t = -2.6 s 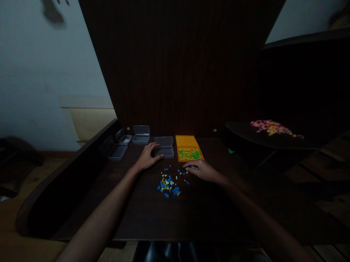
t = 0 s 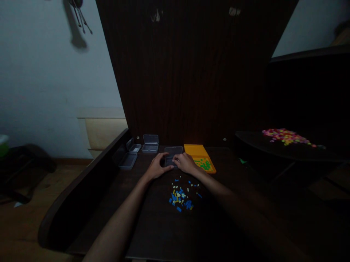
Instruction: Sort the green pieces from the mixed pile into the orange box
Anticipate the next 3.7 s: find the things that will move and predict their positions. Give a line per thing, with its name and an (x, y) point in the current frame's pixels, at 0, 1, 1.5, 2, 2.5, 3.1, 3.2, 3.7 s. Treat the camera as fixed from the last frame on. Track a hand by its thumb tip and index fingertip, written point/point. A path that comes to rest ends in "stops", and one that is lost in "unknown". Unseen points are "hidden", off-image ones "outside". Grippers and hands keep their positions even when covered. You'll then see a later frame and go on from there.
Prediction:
right hand: (173, 161)/(173, 161) (197, 178)/(194, 178) (204, 184)/(199, 181) (208, 194)/(203, 189) (203, 201)/(199, 188) (202, 199)/(196, 189) (202, 196)/(196, 191) (204, 188)/(199, 188)

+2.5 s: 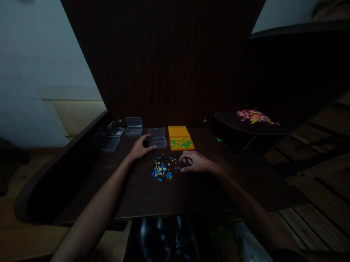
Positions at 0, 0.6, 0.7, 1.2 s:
right hand: (181, 172)/(179, 163) (180, 171)/(176, 164) (181, 169)/(176, 166) (183, 163)/(179, 163)

